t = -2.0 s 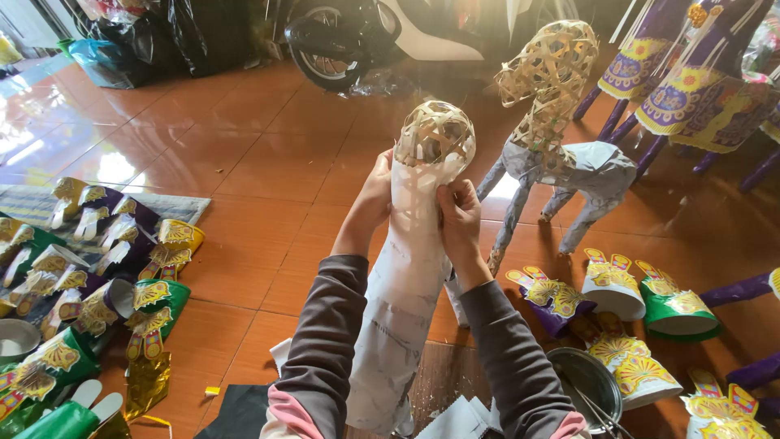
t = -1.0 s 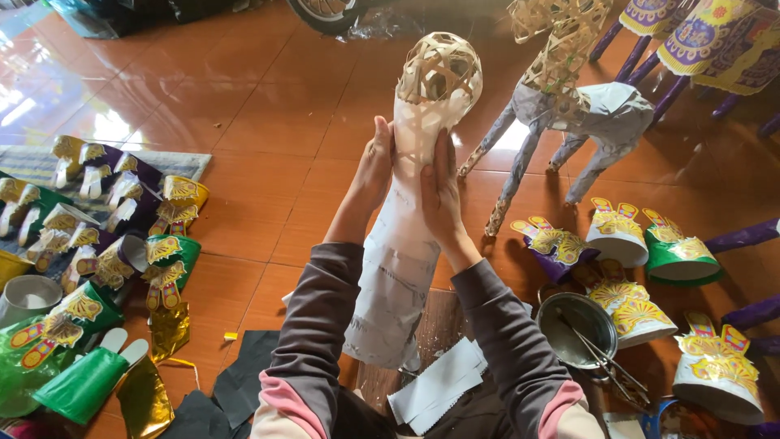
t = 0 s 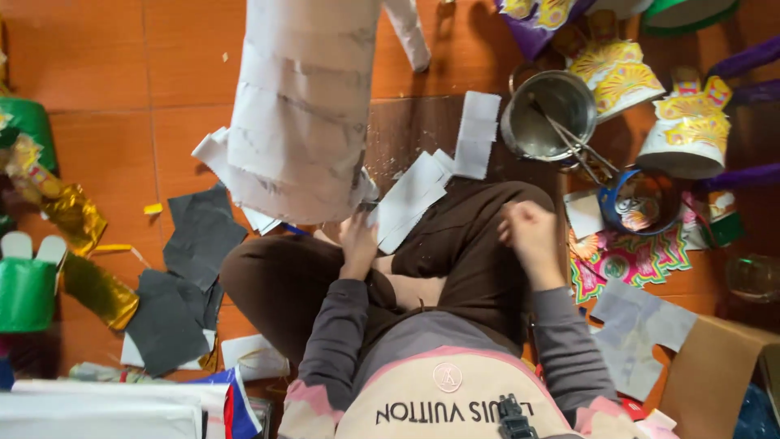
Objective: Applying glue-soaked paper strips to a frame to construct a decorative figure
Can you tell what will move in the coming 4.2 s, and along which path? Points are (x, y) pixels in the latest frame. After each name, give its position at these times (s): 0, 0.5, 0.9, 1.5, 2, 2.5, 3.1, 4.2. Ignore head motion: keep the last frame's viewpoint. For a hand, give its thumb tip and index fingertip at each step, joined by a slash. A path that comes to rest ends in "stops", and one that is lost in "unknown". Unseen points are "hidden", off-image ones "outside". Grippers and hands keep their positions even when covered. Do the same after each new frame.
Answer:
white paper strip: (405, 201) (410, 200) (409, 204) (394, 182) (401, 186) (403, 189) (400, 175) (403, 183)
thin glue stick: (578, 154) (562, 135) (532, 136) (493, 153) (439, 185) (397, 168) (426, 228) (407, 163)
left hand: (377, 222)/(369, 207) (393, 225)/(375, 220) (372, 214)/(374, 208) (392, 208)/(389, 205) (398, 209)/(388, 205) (404, 211)/(391, 209) (398, 200)/(406, 200) (403, 209)/(394, 208)
right hand: (507, 211)/(502, 216) (563, 156)/(559, 138) (548, 181)/(540, 162) (489, 169)/(489, 160) (458, 187)/(456, 176) (423, 197)/(417, 177) (458, 266)/(454, 256) (425, 199)/(418, 177)

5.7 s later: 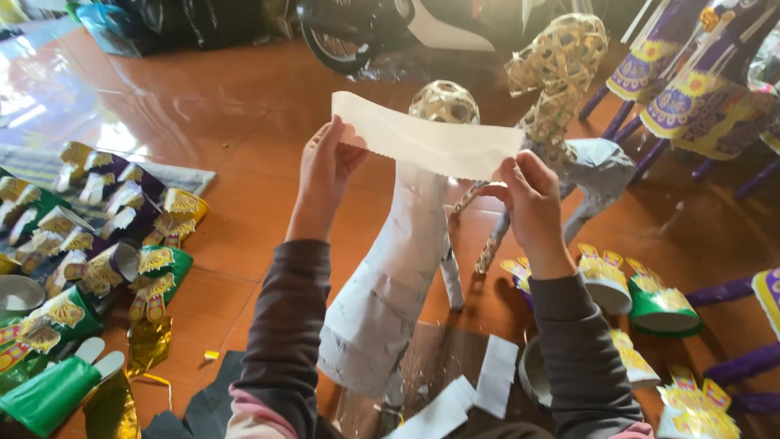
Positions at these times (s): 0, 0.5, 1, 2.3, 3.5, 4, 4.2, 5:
paper-covered bamboo horse with gold muzzle: (396, 250) (396, 250) (396, 250) (396, 250) (396, 250) (418, 258) (429, 221) (438, 223)
left hand: (338, 115)/(345, 133) (393, 119)/(400, 133) (404, 125)/(408, 133) (405, 135)/(406, 125) (282, 240)/(296, 239) (401, 387)/(397, 376) (360, 337)/(352, 313) (391, 339)/(382, 319)
right hand: (505, 160)/(505, 178) (473, 156)/(473, 163) (458, 153)/(455, 164) (460, 156)/(459, 163) (464, 239)/(450, 225) (446, 270)/(448, 254) (457, 283)/(461, 263) (453, 335)/(476, 298)

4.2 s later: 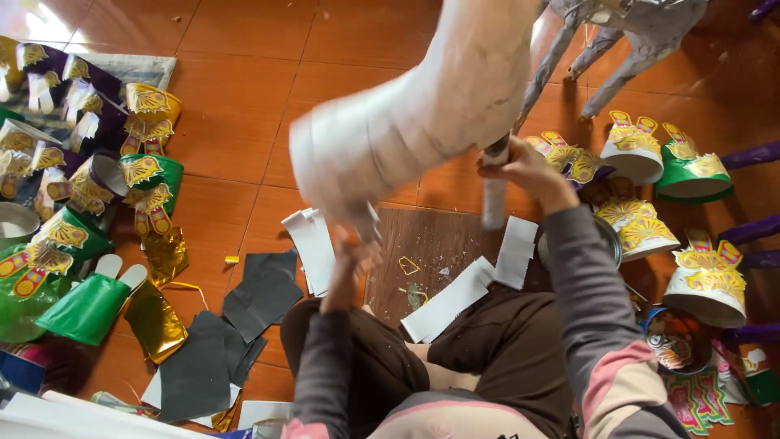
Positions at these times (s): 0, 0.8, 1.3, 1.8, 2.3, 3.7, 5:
paper-covered bamboo horse with gold muzzle: (439, 104) (451, 107) (482, 109) (480, 123) (480, 130) (477, 159) (477, 159)
white paper strip: (448, 300) (448, 300) (448, 300) (448, 300) (448, 300) (448, 300) (444, 265)
thin glue stick: (611, 278) (611, 278) (611, 278) (611, 278) hidden hidden (569, 264)
left hand: (373, 242)/(360, 217) (402, 237)/(391, 218) (405, 234)/(402, 218) (407, 237)/(383, 203) (416, 230)/(411, 205) (401, 262)/(380, 243) (423, 290)/(421, 293)
right hand: (476, 177)/(480, 153) (469, 231)/(494, 190) (483, 224)/(494, 202) (492, 244)/(519, 209) (400, 215)/(394, 196) (469, 330)/(477, 330) (573, 290)/(572, 278)

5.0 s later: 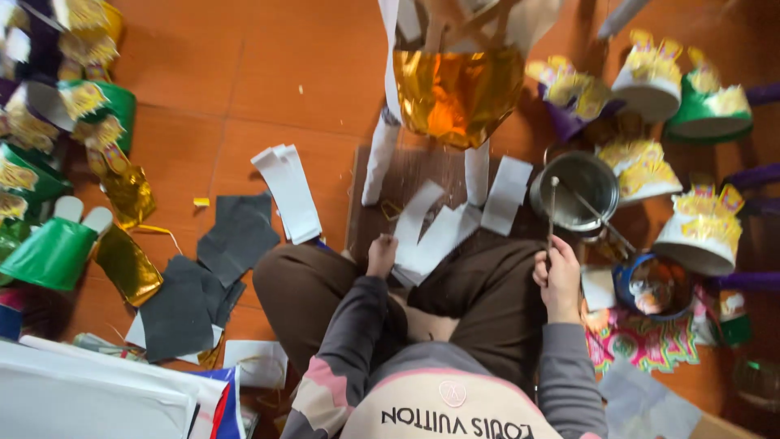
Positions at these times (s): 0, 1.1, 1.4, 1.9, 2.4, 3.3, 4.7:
white paper strip: (414, 219) (401, 212) (403, 209) (399, 207) (404, 217) (402, 219) (425, 257)
thin glue stick: (551, 219) (402, 219) (421, 264) (434, 250) (405, 198) (415, 202) (606, 307)
left hand: (397, 241)/(395, 244) (405, 249)/(402, 238) (405, 240)/(397, 240) (404, 240)/(396, 241) (406, 250)/(400, 251) (404, 252)/(397, 250) (422, 256)/(418, 222)
right hand: (551, 248)/(551, 235) (425, 247)/(421, 229) (449, 295)/(444, 285) (456, 280)/(454, 268) (422, 223)/(416, 209) (432, 225)/(426, 210) (444, 229)/(446, 228)

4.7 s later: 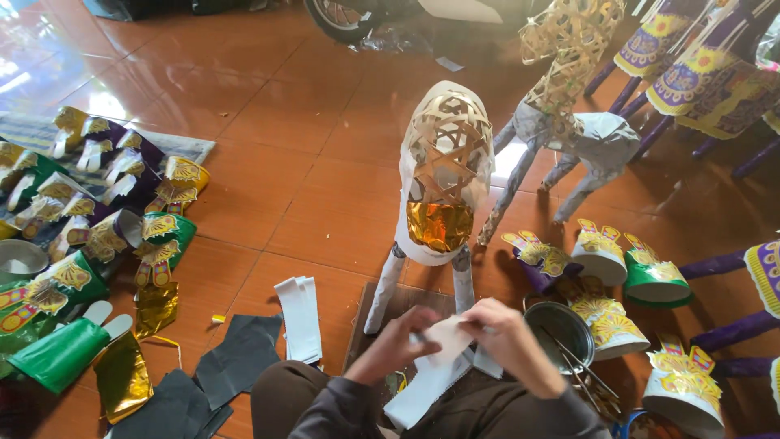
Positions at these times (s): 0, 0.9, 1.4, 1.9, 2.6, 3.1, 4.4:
paper-covered bamboo horse with gold muzzle: (441, 189) (441, 189) (441, 189) (441, 189) (441, 189) (450, 183) (468, 217)
white paper strip: (447, 338) (440, 90) (455, 94) (460, 94) (468, 89) (468, 89) hidden
left hand: (441, 351)/(438, 322) (357, 122)/(375, 99) (392, 147)/(408, 124) (411, 157)/(429, 140) (405, 154)/(410, 132) (418, 160)/(419, 131) (406, 377)/(411, 377)
right hand: (459, 327)/(461, 326) (526, 114)/(516, 102) (507, 146)/(496, 134) (496, 153)/(487, 139) (527, 163)/(509, 140) (512, 196)/(507, 154) (502, 341)/(501, 332)

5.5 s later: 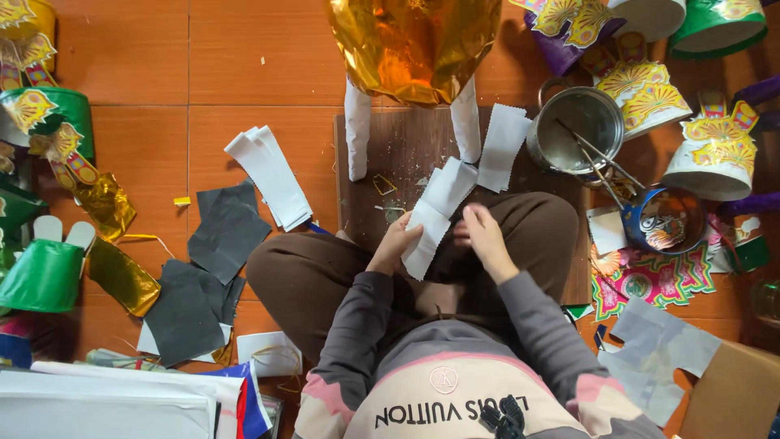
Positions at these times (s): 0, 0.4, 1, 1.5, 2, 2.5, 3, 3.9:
short white paper strip: (424, 240) (402, 229) (420, 230) (408, 206) (401, 196) stops
thin glue stick: (600, 154) (600, 154) (600, 154) (600, 154) (577, 145) (516, 160) (449, 260) (406, 244)
left hand: (424, 224)/(423, 210) (394, 221)/(398, 212) (412, 224)/(413, 220) (397, 213)/(397, 212) (387, 208)/(382, 206) (391, 207)/(386, 200) (396, 209)/(390, 203) (392, 210)/(391, 213)
right hand: (467, 207)/(465, 207) (454, 198)/(480, 173) (439, 204)/(441, 193) (516, 168)/(514, 156) (595, 172)/(583, 161) (507, 179)/(500, 172) (453, 246)/(443, 239) (439, 272)/(428, 258)

